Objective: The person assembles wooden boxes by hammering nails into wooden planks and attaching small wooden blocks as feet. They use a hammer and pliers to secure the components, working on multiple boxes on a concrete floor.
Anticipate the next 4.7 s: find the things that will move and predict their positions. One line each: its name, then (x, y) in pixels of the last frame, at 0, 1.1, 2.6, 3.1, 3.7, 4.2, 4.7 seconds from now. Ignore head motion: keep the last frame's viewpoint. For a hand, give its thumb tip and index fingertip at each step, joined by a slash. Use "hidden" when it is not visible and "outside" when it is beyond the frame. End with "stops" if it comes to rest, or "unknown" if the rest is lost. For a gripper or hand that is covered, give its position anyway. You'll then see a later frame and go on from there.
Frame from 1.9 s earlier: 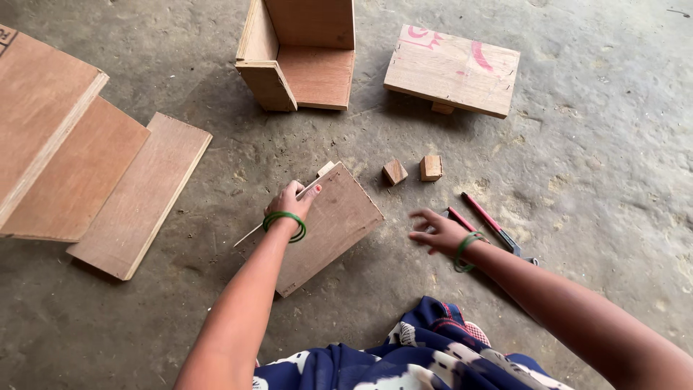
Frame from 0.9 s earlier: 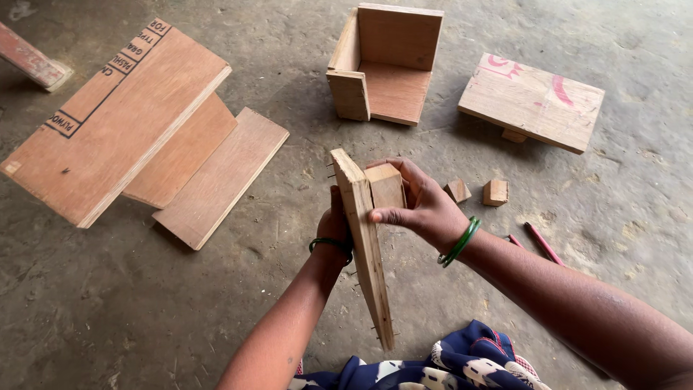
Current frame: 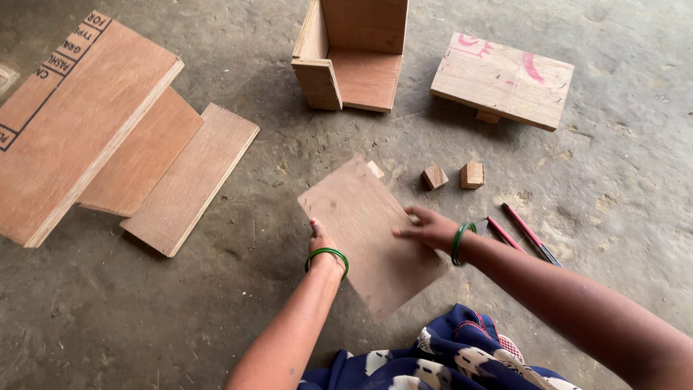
plywood board with nails and an attached block foot: (371, 235) (370, 233) (349, 209) (353, 198) (339, 203) (312, 172) (312, 169)
small pale wooden block: (375, 170) (375, 170) (375, 170) (375, 170) (375, 170) (375, 170) (363, 162)
left hand: (312, 220)/(321, 226) (319, 230)/(328, 239) (288, 201)/(301, 214) (326, 200)/(306, 165) (351, 227)/(353, 193) (305, 153)/(289, 156) (310, 148)/(292, 140)
right hand: (396, 233)/(405, 210) (409, 233)/(403, 219) (398, 210)/(398, 216) (390, 176)/(399, 201) (385, 177)/(391, 208) (372, 180)/(385, 167) (366, 197)/(377, 179)

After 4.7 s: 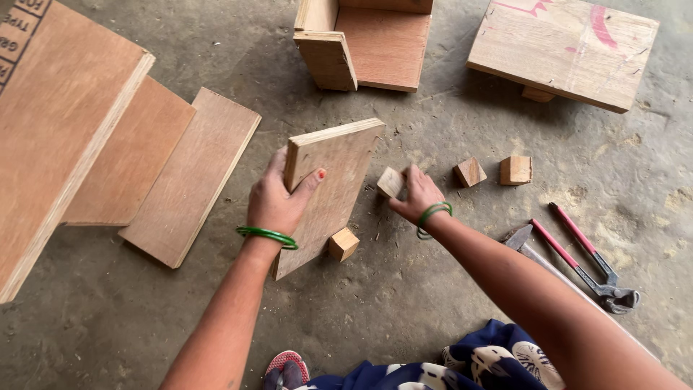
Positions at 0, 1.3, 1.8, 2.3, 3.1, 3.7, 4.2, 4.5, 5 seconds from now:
plywood board with nails and an attached block foot: (328, 195) (383, 219) (375, 234) (368, 218) (373, 200) (374, 187) (373, 185) (373, 187) (371, 215)
small pale wooden block: (391, 183) (450, 236) (457, 224) (440, 217) (441, 204) (425, 207) (417, 221) (417, 222) (418, 213)
left hand: (324, 173)/(302, 156) (396, 216)/(375, 198) (416, 228)/(400, 211) (402, 215)/(403, 192) (399, 220)/(418, 203) (383, 211)/(408, 178) (388, 211)/(412, 179) (390, 215)/(412, 184) (397, 252)/(416, 229)
right hand: (393, 201)/(405, 178) (460, 218)/(447, 214) (469, 210)/(451, 199) (438, 226)/(440, 203) (432, 214)/(435, 198) (429, 223)/(428, 195) (437, 236)/(435, 209) (419, 237)/(422, 206) (446, 208)/(441, 205)

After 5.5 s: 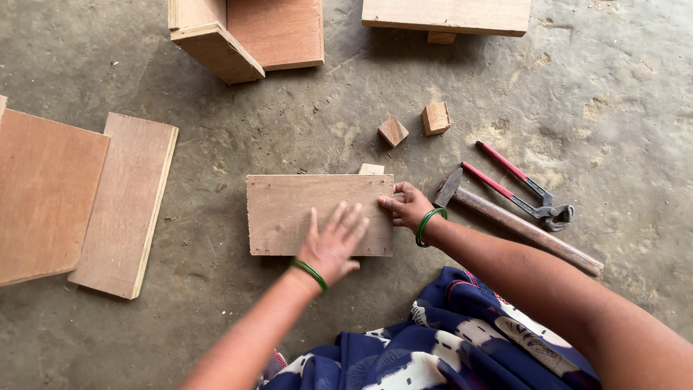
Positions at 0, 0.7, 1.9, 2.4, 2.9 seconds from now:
plywood board with nails and an attached block foot: (319, 214) (313, 199) (310, 193) (307, 189) (314, 189)
left hand: (353, 253)/(363, 215) (352, 158)/(330, 169) (365, 158)/(361, 161) (367, 162)/(368, 161) (368, 153)/(359, 160)
right hand: (381, 197)/(386, 194) (381, 195)/(387, 195) (374, 183)/(385, 175) (373, 182)/(381, 175) (380, 178)/(385, 172)

